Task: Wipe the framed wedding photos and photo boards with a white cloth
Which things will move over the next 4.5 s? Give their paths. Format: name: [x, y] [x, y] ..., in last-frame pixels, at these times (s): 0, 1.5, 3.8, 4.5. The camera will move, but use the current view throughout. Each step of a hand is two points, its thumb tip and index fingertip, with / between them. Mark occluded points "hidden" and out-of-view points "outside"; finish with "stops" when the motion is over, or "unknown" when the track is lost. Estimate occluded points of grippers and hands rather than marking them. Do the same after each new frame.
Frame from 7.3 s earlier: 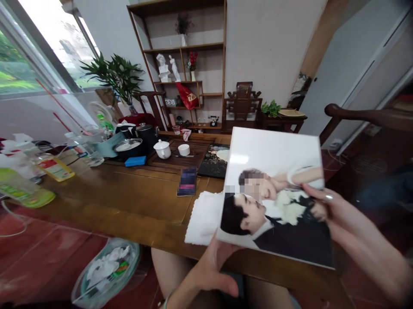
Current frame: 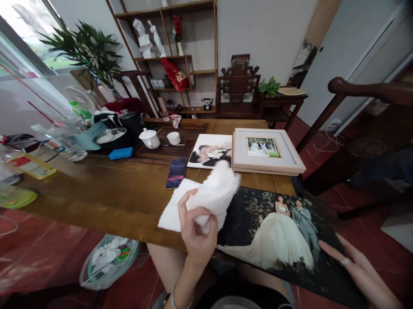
white cloth: [205, 199] [227, 203] hidden [234, 203]
left hand: [211, 211]/[208, 214] [227, 211]/[225, 190] unknown

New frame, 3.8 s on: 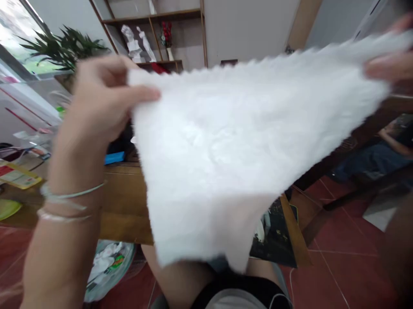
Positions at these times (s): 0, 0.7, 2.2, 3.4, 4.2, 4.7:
white cloth: hidden [225, 199] [252, 210] [236, 214] [233, 197] [238, 217]

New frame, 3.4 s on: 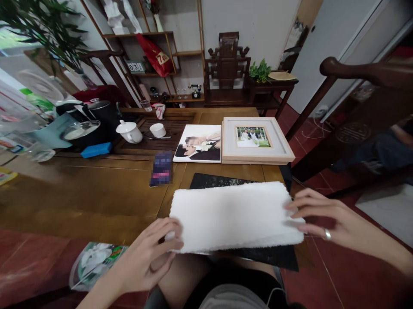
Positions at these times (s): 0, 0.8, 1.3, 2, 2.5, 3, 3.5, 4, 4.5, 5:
white cloth: [236, 216] [232, 197] [237, 222] [240, 207] [250, 211] [327, 186] [273, 192] [272, 193] [274, 194] [275, 186]
dark wedding photo board: [244, 219] [244, 219] [244, 219] [244, 219] [244, 219] [237, 214] [237, 222] stops
left hand: [171, 249]/[183, 249] [176, 158]/[196, 176] [215, 190]/[227, 194] [223, 184]/[221, 188] [229, 181]/[232, 183] [202, 209]/[201, 191] [208, 214]/[211, 199] [206, 213]/[210, 196] [203, 210]/[210, 196] [205, 209]/[208, 192]
right hand: [297, 228]/[288, 219] [238, 185]/[230, 168] [252, 201]/[238, 191] [258, 180]/[258, 168] [264, 210]/[250, 184] [315, 213]/[316, 207] [283, 217]/[269, 207] [282, 216]/[267, 205] [282, 216]/[268, 205] [283, 212]/[268, 206]

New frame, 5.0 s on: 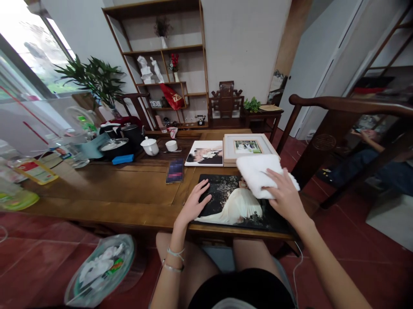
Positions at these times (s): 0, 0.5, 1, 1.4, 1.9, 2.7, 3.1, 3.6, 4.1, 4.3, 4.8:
white cloth: [263, 174] [252, 181] [253, 181] [255, 177] [254, 181] [248, 185] [257, 181] [248, 183] [258, 180] [243, 190] [263, 184]
right hand: [272, 194]/[260, 191] [261, 198]/[247, 190] [260, 198]/[247, 190] [266, 193]/[252, 186] [265, 198]/[251, 192] [257, 205]/[244, 201] [257, 198]/[246, 189] [248, 200]/[235, 191] [256, 195]/[244, 187] [245, 212]/[231, 203] [253, 196]/[248, 187]

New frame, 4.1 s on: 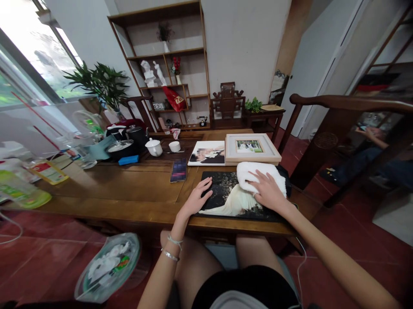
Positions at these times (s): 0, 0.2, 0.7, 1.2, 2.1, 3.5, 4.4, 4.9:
white cloth: [260, 179] [246, 188] [265, 182] [238, 197] [235, 192] [231, 188] [242, 190] [226, 195]
left hand: [212, 191]/[215, 181] [212, 191]/[215, 181] [212, 190]/[215, 181] [211, 190]/[214, 181] [207, 186]/[210, 177] [206, 187]/[210, 177] [205, 185]/[210, 178] [204, 183]/[209, 178]
right hand: [258, 193]/[247, 185] [248, 209]/[234, 200] [255, 193]/[250, 185] [237, 220]/[228, 214] [238, 212]/[225, 205] [229, 209]/[219, 203] [238, 210]/[230, 202] [215, 215]/[213, 206]

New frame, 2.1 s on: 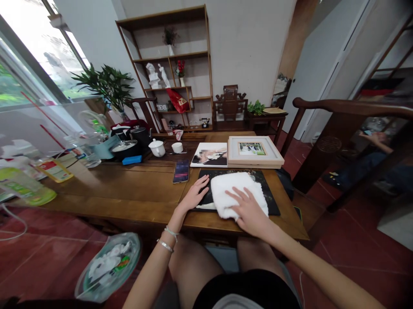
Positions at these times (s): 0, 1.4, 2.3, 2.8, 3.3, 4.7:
white cloth: [237, 194] [233, 190] [244, 192] [228, 197] [239, 181] [259, 180]
right hand: [240, 214]/[227, 207] [231, 211]/[221, 204] [240, 212]/[232, 204] [217, 217]/[215, 207] [232, 188]/[227, 183] [257, 195]/[247, 186]

